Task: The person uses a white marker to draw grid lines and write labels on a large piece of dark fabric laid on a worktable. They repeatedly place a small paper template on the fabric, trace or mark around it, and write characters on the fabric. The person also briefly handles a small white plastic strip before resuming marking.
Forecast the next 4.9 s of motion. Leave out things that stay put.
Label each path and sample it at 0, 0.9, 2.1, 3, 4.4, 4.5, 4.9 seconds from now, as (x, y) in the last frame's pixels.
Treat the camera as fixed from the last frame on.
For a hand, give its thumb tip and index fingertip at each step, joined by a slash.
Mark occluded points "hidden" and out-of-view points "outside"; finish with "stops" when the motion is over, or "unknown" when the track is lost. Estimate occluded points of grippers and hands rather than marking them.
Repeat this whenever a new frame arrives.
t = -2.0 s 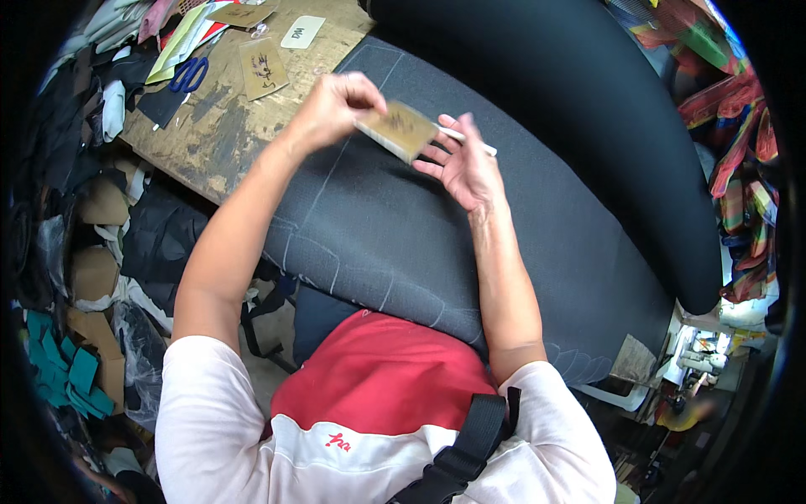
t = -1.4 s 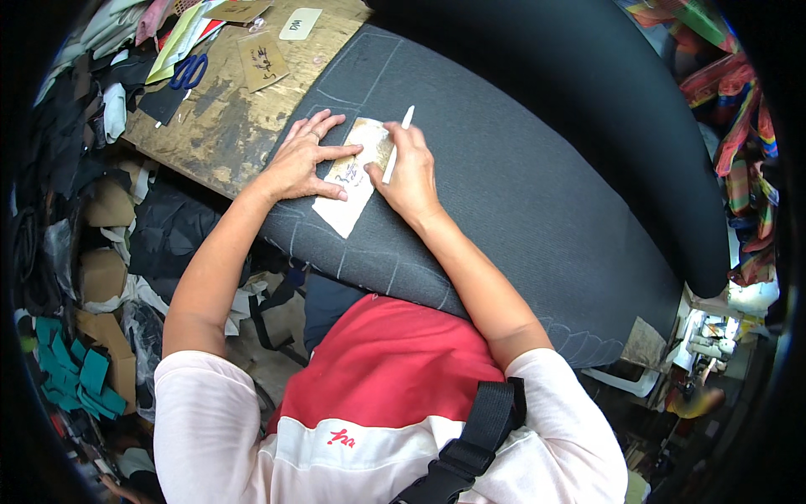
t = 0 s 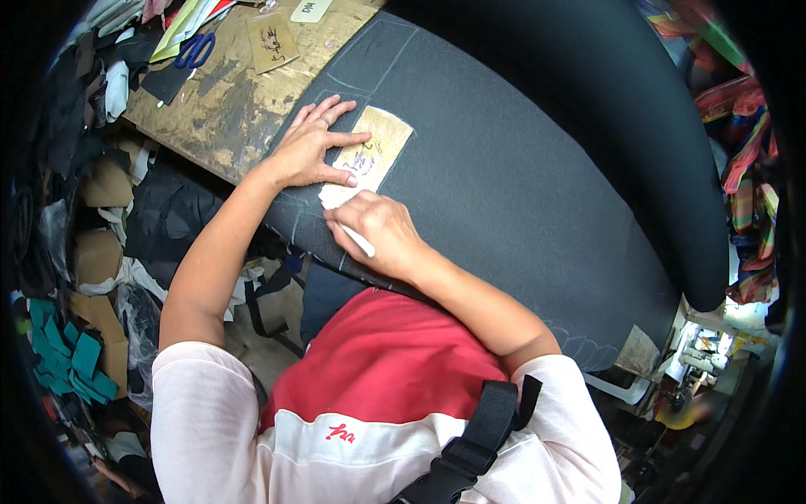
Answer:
small cardboard pattern template: (365, 157) (408, 81) (412, 74) (406, 192) (407, 185) (407, 184) (426, 150)
white marker pen: (354, 236) (450, 41) (409, 121) (436, 208) (409, 269) (391, 254) (500, 204)
left hand: (347, 186)/(367, 136) (400, 97)/(411, 61) (401, 94)/(413, 58) (372, 214)/(394, 158) unknown
right hand: (333, 224)/(337, 219) (436, 34)/(433, 36) (398, 117)/(402, 116) (402, 219)/(429, 174) (393, 263)/(394, 258) (374, 251)/(374, 241) (485, 189)/(484, 184)

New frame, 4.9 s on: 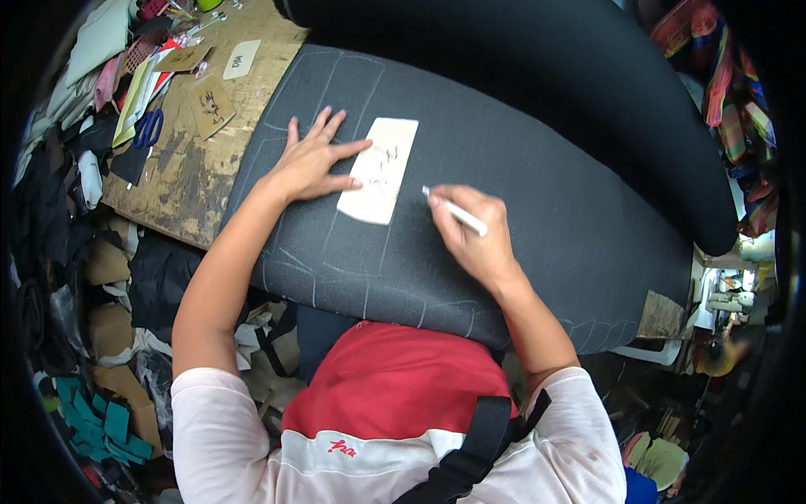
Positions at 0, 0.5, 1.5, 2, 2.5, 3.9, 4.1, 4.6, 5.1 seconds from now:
small cardboard pattern template: (379, 171) (387, 119) (390, 114) (388, 111) (436, 203) (414, 224) (415, 224) (427, 164) (431, 126)
white marker pen: (456, 210) (424, 75) (416, 151) (447, 143) (513, 200) (452, 257) (440, 307) (501, 237) (450, 79)
left hand: (357, 191)/(365, 144) (368, 140)/(376, 98) (372, 134)/(382, 94) (373, 129)/(380, 90) (414, 182)/(422, 180) (395, 264)/(407, 194) (394, 264)/(407, 195) (408, 194)/(422, 136) (422, 154)/(426, 103)
right hand: (434, 199)/(435, 193) (409, 69)/(408, 71) (410, 146)/(412, 144) (435, 145)/(433, 139) (490, 190)/(494, 172) (442, 241)/(447, 243) (417, 301)/(420, 297) (479, 230)/(477, 226) (439, 75)/(436, 78)

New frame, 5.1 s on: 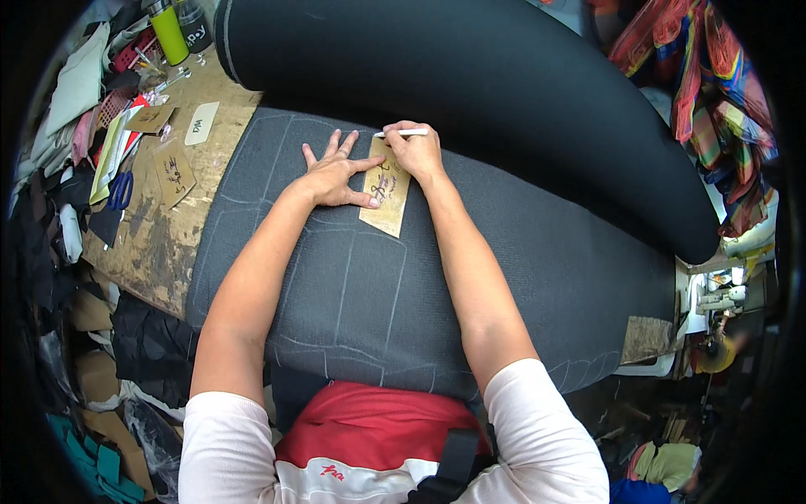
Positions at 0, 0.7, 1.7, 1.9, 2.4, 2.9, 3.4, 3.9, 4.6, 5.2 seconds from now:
small cardboard pattern template: (385, 184) (384, 187) (458, 354) (450, 352) (445, 344) (441, 337) (443, 330) (458, 212) (455, 211) (452, 209)
white marker pen: (403, 132) (415, 236) (477, 299) (454, 319) (436, 241) (457, 323) (472, 363) (492, 195) (466, 155) (455, 235)
left hand: (377, 214)/(380, 160) (378, 209)/(381, 157) (396, 287)/(406, 249) (394, 337)/(404, 277) unknown
right hand: (390, 130)/(389, 133) (393, 234)/(392, 229) (447, 304)/(464, 272) (435, 327)/(444, 299) (419, 242)/(415, 241) (446, 307)/(451, 309) (457, 354)/(460, 353) (475, 186)/(473, 184) (456, 149)/(457, 151) (432, 236)/(426, 240)

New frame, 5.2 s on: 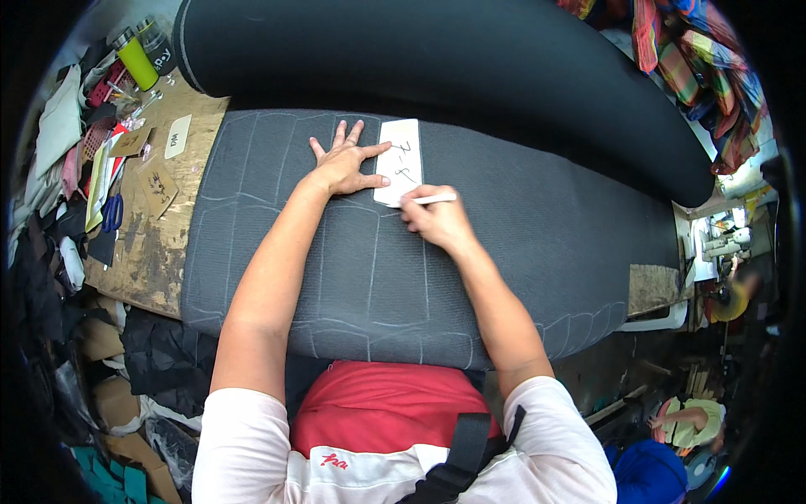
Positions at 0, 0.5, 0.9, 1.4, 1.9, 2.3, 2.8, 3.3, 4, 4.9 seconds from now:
small cardboard pattern template: (398, 161) (369, 152) (369, 152) (369, 152) (369, 152) (352, 165) (440, 240) (407, 276) hidden (408, 273)
white marker pen: (428, 199) (576, 214) (567, 212) (535, 228) (437, 223) (374, 194) (494, 172) (434, 254) (425, 202) (436, 336)
dark grey fabric sheet: (412, 242) (418, 244) (407, 246) (394, 240) (393, 246) (390, 239) (404, 246) stops
left hand: (389, 190)/(386, 146) (243, 87)/(190, 112) (221, 45)/(211, 59) (186, 59)/(176, 74) (346, 385)/(350, 378) (294, 277)/(318, 263) (292, 362)/(310, 372) (383, 293)/(378, 238) unknown
right hand: (405, 203)/(401, 208) (557, 210)/(577, 196) (545, 207)/(568, 194) (502, 233)/(533, 206) (413, 242)/(420, 204) (358, 200)/(357, 176) (464, 161)/(457, 153) (405, 302)/(415, 234) (405, 200)/(403, 199) (415, 336)/(415, 330)

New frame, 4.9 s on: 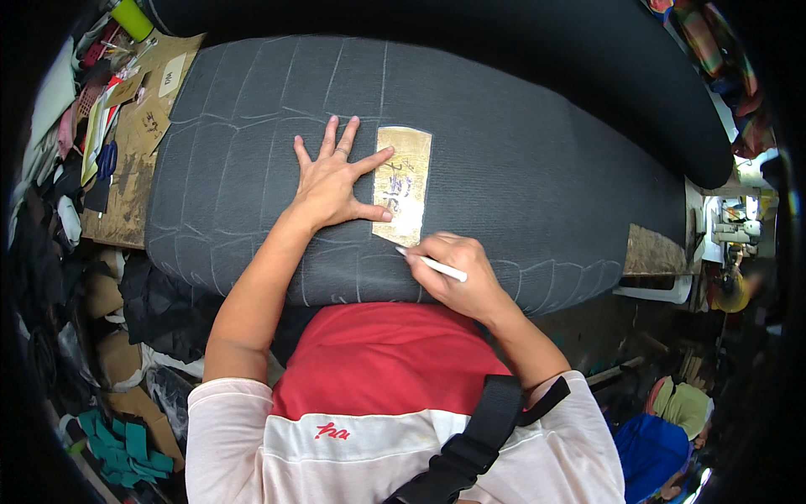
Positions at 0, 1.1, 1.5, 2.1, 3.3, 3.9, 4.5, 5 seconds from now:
small cardboard pattern template: (402, 184) (407, 83) hidden hidden (446, 191) (454, 194) stops
white marker pen: (433, 265) (420, 44) (447, 49) (447, 122) (502, 190) (486, 214) (481, 136) (496, 228)
left hand: (388, 230)/(388, 153) (396, 112)/(398, 60) unknown
right hand: (410, 263)/(411, 257) (401, 37)/(405, 41) (436, 43)/(439, 48) (435, 117)/(438, 117) (470, 207)/(493, 173) (465, 221)/(475, 192) (466, 134)/(463, 133) (484, 210)/(484, 212)

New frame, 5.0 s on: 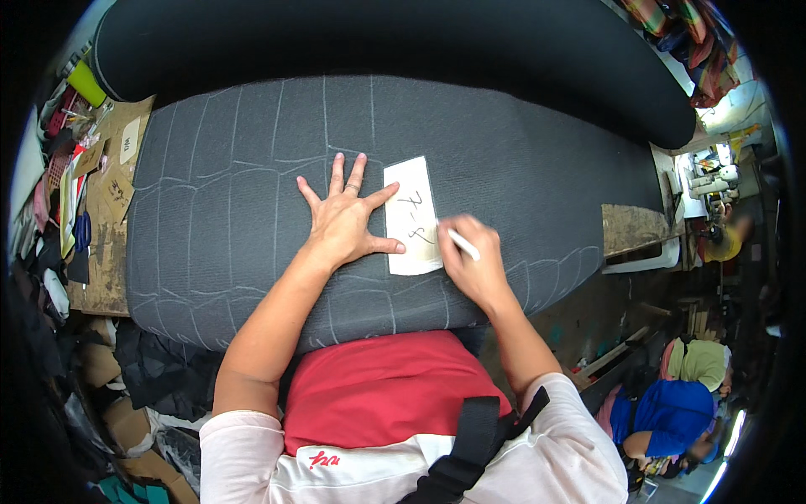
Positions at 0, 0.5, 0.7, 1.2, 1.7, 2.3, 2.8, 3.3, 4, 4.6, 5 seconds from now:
small cardboard pattern template: (412, 217) (410, 218) (411, 218) (396, 119) (397, 118) (397, 117) (396, 115) (396, 106) stops
white marker pen: (461, 242) (461, 264) (482, 247) (455, 100) (408, 73) (424, 82) (421, 146) (424, 144) (395, 132) (384, 139) (370, 128)
left hand: (402, 260)/(391, 188) (400, 260)/(391, 189) (399, 261)/(389, 190) (387, 144)/(379, 93) unknown
right hand: (445, 226)/(446, 228) (439, 269)/(438, 268) (460, 240)/(461, 231) (434, 89)/(429, 93) (390, 70)/(391, 77) (414, 78)/(414, 78) (394, 151)/(390, 151) (408, 127)/(415, 114) (418, 141)/(404, 122) (382, 100)/(378, 95) (381, 111)/(388, 116)

